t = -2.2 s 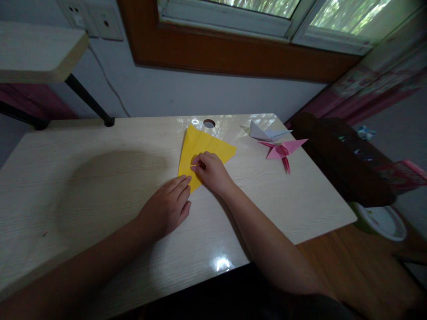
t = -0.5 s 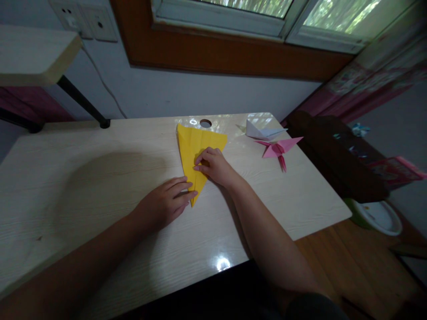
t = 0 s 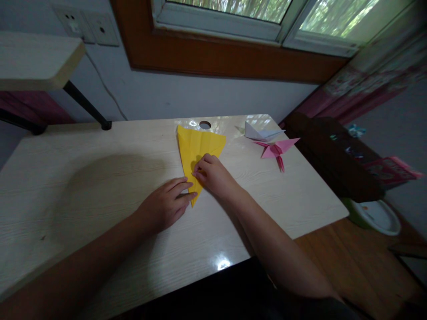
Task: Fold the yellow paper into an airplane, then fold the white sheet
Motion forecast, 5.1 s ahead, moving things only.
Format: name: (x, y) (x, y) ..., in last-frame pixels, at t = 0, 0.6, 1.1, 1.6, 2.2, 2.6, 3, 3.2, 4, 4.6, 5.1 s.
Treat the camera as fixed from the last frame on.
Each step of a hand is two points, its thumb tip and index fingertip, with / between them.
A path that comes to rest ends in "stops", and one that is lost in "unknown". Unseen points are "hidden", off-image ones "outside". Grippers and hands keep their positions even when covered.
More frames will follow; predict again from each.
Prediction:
left hand: (186, 203)/(198, 196) (183, 199)/(192, 196) (186, 203)/(192, 203) (186, 203)/(192, 202) (186, 202)/(192, 201) (186, 203)/(192, 202) (189, 205)/(194, 203) (189, 205)/(194, 202) (190, 207)/(195, 202) (183, 207)/(198, 200) (184, 208)/(199, 200)
right hand: (195, 172)/(195, 174) (196, 181)/(196, 182) (196, 181)/(196, 183) (197, 181)/(197, 182) (197, 184)/(196, 183) (197, 183)/(196, 183) (197, 184)/(196, 183) (196, 187)/(195, 182) (195, 183)/(195, 182) (199, 179)/(199, 174) (201, 166)/(202, 164)

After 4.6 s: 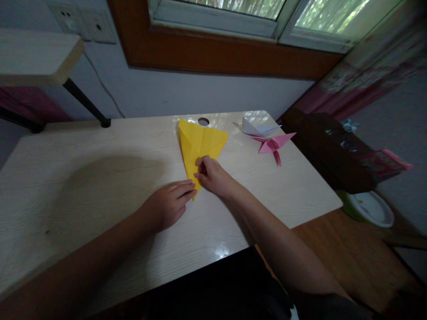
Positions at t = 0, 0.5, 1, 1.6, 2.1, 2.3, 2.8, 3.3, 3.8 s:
left hand: (183, 201)/(198, 193) (184, 202)/(199, 194) (185, 202)/(199, 194) (186, 202)/(200, 194) (186, 203)/(200, 194) (187, 203)/(200, 195) (191, 211)/(205, 206) (182, 191)/(193, 184) (175, 171)/(182, 164)
right hand: (199, 174)/(198, 168) (201, 162)/(201, 160) (199, 160)/(201, 160) (196, 164)/(202, 158) (199, 160)/(200, 153) (198, 159)/(199, 154) (195, 166)/(196, 158) stops

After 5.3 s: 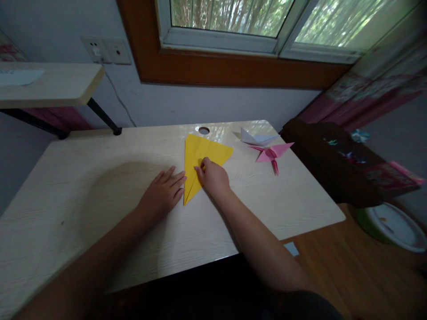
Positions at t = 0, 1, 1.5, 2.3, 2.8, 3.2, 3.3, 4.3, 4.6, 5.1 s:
yellow paper airplane: (202, 160) (207, 161) (216, 168) (216, 168) (215, 166) (209, 162) (208, 163) (212, 168) (212, 164) (205, 156)
left hand: (182, 190)/(187, 179) (183, 193)/(187, 189) (174, 189)/(180, 187) (173, 186)/(181, 184) (175, 184)/(176, 184) (171, 180)/(174, 179) (169, 179)/(172, 177) (173, 184)/(176, 177) (173, 181)/(175, 179) (162, 168)/(161, 166)
right hand: (198, 168)/(203, 167) (199, 169)/(201, 167) (188, 187)/(187, 179) (197, 185)/(188, 180) (195, 179)/(192, 178) (213, 164)/(209, 163) (218, 161)/(214, 158) (186, 182)/(183, 172) (190, 177)/(186, 172) (204, 162)/(206, 154)

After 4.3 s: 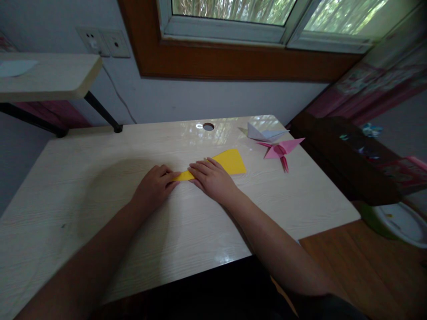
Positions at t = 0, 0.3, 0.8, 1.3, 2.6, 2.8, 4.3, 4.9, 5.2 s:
yellow paper airplane: (219, 165) (219, 162) (212, 153) (221, 142) (198, 136) (200, 137) (198, 143) (208, 144) (212, 146)
left hand: (178, 183)/(181, 176) (178, 180)/(180, 178) (165, 167)/(164, 164) (172, 169)/(168, 164) (185, 182)/(180, 188) (186, 183)/(179, 190) (187, 182)/(184, 187) stops
right hand: (191, 181)/(188, 170) (196, 176)/(191, 171) (211, 160)/(213, 151) (195, 167)/(191, 170) (199, 164)/(203, 158) (201, 161)/(203, 160) (193, 170)/(193, 170) (199, 162)/(193, 162) (208, 154)/(203, 158)

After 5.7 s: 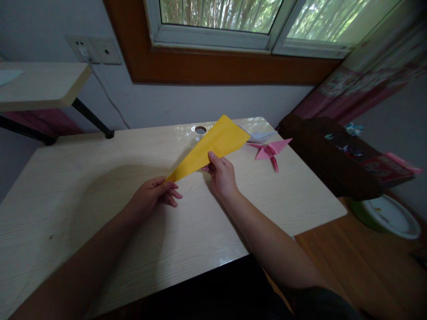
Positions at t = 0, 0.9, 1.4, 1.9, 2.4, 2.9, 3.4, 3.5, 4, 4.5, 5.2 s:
yellow paper airplane: (213, 147) (208, 150) (192, 156) (189, 157) (177, 169) (166, 165) (164, 173) (164, 174) (165, 174) (164, 174) (173, 163)
left hand: (176, 183)/(175, 188) (175, 182)/(177, 187) (180, 189)/(178, 193) (177, 185)/(180, 187) (172, 181)/(174, 182) (170, 177)/(170, 175) (144, 163)/(143, 165) (140, 162)/(139, 163) (124, 157)/(124, 158) (135, 160)/(134, 161) (176, 197)/(180, 196)
right hand: (210, 152)/(207, 156) (207, 154)/(204, 158) (190, 166)/(185, 170) (180, 179)/(183, 186) (176, 191)/(181, 196) (177, 181)/(183, 188) (175, 189)/(183, 194) (175, 190)/(182, 195) (176, 189)/(185, 194) (177, 189)/(184, 193) (180, 178)/(183, 187)

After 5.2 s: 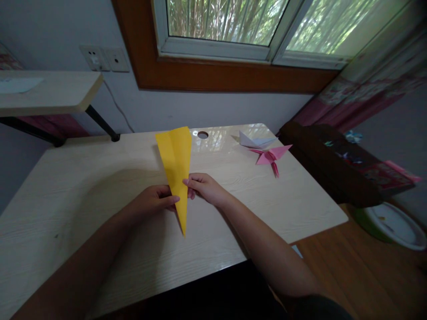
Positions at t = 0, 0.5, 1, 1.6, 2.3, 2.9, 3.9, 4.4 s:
yellow paper airplane: (177, 166) (192, 158) (194, 156) (194, 156) (207, 152) (208, 151) (199, 158) (197, 155)
left hand: (179, 199)/(183, 199) (175, 194)/(172, 192) (170, 189)/(168, 186) (170, 189)/(169, 186) (167, 181)/(165, 181) (164, 177)/(161, 175) (167, 180)/(171, 180) (163, 178)/(161, 161)
right hand: (183, 181)/(185, 190) (193, 167)/(194, 175) (221, 153)/(219, 156) (222, 150)/(217, 156) (221, 153)/(221, 160) (222, 152)/(222, 160) (199, 164)/(195, 167) (194, 171)/(193, 176)

